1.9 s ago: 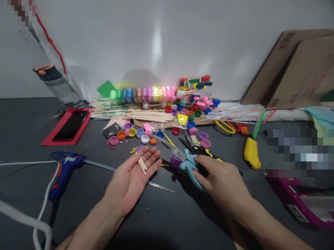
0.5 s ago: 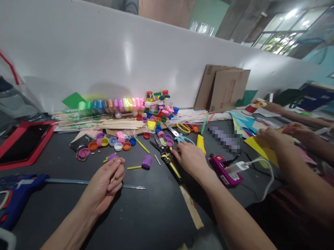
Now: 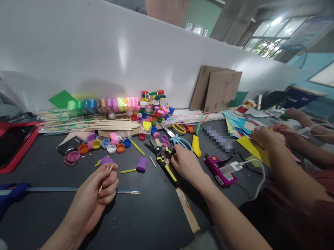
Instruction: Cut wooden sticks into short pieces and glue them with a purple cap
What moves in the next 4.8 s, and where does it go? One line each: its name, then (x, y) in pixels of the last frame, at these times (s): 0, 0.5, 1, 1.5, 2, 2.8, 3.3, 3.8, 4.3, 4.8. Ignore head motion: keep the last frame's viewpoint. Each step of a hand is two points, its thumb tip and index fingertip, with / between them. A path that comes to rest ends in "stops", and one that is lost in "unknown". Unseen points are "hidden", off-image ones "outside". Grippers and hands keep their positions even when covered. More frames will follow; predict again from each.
black and yellow snips: (164, 160) (164, 167) (138, 181) (137, 186) (141, 180) (157, 156) (156, 154) stops
bunch of short wooden sticks: (106, 177) (120, 174) (107, 173) (106, 183) (114, 181) (120, 180) (128, 182) (132, 183) (132, 184) (135, 186)
left hand: (117, 165)/(116, 171) (125, 171)/(124, 176) (115, 169)/(115, 173) (117, 177)/(114, 182) (117, 174)/(117, 183) (132, 175)/(127, 184) (135, 176)/(131, 186) (134, 178)/(127, 185) (133, 174)/(128, 191) (134, 179)/(133, 196)
right hand: (169, 155)/(171, 150) (158, 162)/(154, 165) (154, 196)/(134, 170) (148, 228)/(138, 194) (150, 202)/(144, 185) (156, 163)/(156, 157) (142, 179)/(142, 186) (141, 183)/(140, 189) (140, 183)/(142, 191) (140, 185)/(141, 192)

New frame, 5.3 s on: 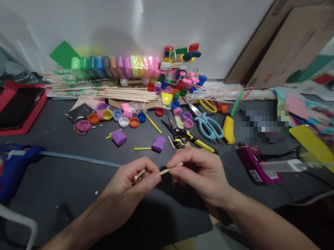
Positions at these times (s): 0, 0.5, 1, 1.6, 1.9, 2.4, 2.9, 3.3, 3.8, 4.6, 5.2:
bunch of short wooden sticks: (159, 173) (155, 176) (143, 176) (160, 171) (161, 178) (161, 164) (159, 167) (152, 170) (171, 172) (167, 186) (160, 185)
left hand: (160, 170)/(155, 185) (158, 172)/(150, 192) (157, 169)/(149, 190) (156, 160)/(165, 153) (158, 159)/(165, 152) (151, 164)/(153, 175) (151, 165)/(151, 182) (156, 168)/(158, 164) (168, 172)/(174, 185) (166, 171)/(154, 188) (137, 153)/(165, 151)
right hand: (166, 170)/(164, 172) (165, 175)/(159, 179) (163, 176)/(158, 180) (160, 171)/(154, 175) (157, 179)/(156, 182) (171, 154)/(174, 157) (166, 160)/(169, 163) (164, 162)/(166, 164) (174, 171)/(171, 171) (168, 184)/(167, 189) (151, 191)/(153, 187)

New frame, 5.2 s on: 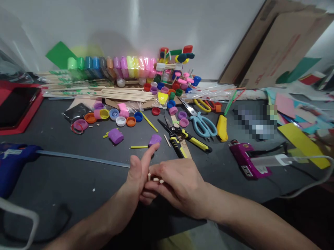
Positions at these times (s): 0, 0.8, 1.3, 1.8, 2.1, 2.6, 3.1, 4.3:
bunch of short wooden sticks: (156, 179) (172, 179) (176, 178) (171, 158) (168, 156) (169, 158) (168, 159) (163, 169)
left hand: (133, 148)/(162, 148) (157, 166)/(149, 185) (159, 166)/(155, 185) (164, 168)/(164, 166) (160, 169)/(162, 176) (163, 173)/(165, 180) (165, 173)/(164, 182) (170, 170)/(172, 181)
right hand: (147, 185)/(149, 182) (162, 176)/(161, 178) (163, 175)/(163, 177) (170, 149)/(167, 154) (167, 147)/(164, 153) (167, 149)/(165, 154) (167, 147)/(166, 154) (164, 170)/(145, 155)

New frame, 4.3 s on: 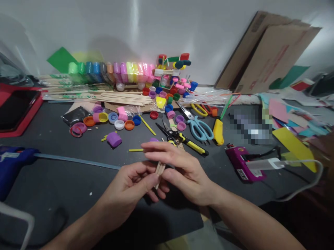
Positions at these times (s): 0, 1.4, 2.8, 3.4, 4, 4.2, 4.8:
black and yellow snips: (176, 138) (176, 138) (174, 133) (173, 140) (173, 139) (171, 142) (168, 140)
bunch of short wooden sticks: (159, 172) (157, 166) (124, 146) (138, 155) (136, 159) (138, 163) (144, 162)
left hand: (166, 173)/(168, 184) (156, 167)/(166, 170) (127, 143)/(133, 145) (138, 155)/(142, 158) (141, 159)/(141, 168) (143, 163)/(141, 175) (144, 163)/(146, 171)
right hand: (160, 173)/(142, 159) (159, 161)/(147, 159) (174, 144)/(167, 122) (175, 150)/(168, 130) (174, 146)/(174, 130) (170, 152)/(172, 132) (145, 166)/(145, 168)

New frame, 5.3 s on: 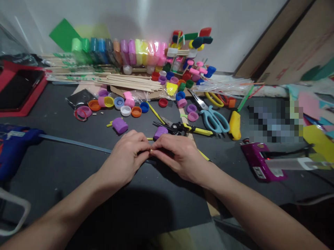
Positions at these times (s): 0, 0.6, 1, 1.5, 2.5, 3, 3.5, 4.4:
black and yellow snips: (181, 129) (181, 129) (181, 129) (181, 129) (182, 130) (184, 131) (196, 131) (187, 142)
bunch of short wooden sticks: (151, 150) (144, 143) (149, 134) (148, 131) (144, 128) (134, 132) (137, 135) (145, 142)
flat purple cap: (161, 132) (161, 132) (158, 129) (154, 124) (152, 127) stops
left hand: (152, 149)/(153, 156) (144, 141)/(149, 142) (147, 136)/(151, 139) (146, 133)/(150, 135) (144, 132)/(150, 134) (140, 133)/(146, 141) (143, 135)/(148, 141) (151, 143)/(157, 147)
right hand: (152, 151)/(153, 155) (146, 143)/(148, 148) (148, 135)/(148, 136) (152, 131)/(149, 117) (179, 142)/(185, 122) (187, 139)/(187, 129) (194, 140)/(181, 116) (189, 151)/(173, 130)

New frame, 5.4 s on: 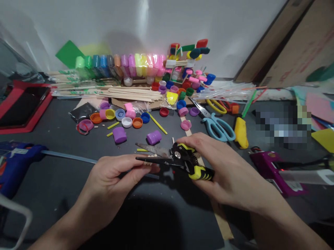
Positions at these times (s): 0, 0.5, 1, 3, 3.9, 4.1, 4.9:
black and yellow snips: (187, 161) (186, 160) (180, 170) (192, 131) (188, 159) (190, 163) (188, 168)
bunch of short wooden sticks: (149, 159) (148, 160) (144, 158) hidden (137, 159) (139, 168) (138, 166)
left hand: (151, 165)/(159, 168) (150, 163)/(158, 169) (146, 160)/(152, 166) unknown
right hand: (191, 168)/(177, 148) (191, 168)/(177, 148) (190, 174)/(172, 159) (193, 140)/(186, 120) (189, 167)/(178, 145) (192, 170)/(179, 150) (198, 173)/(180, 153)

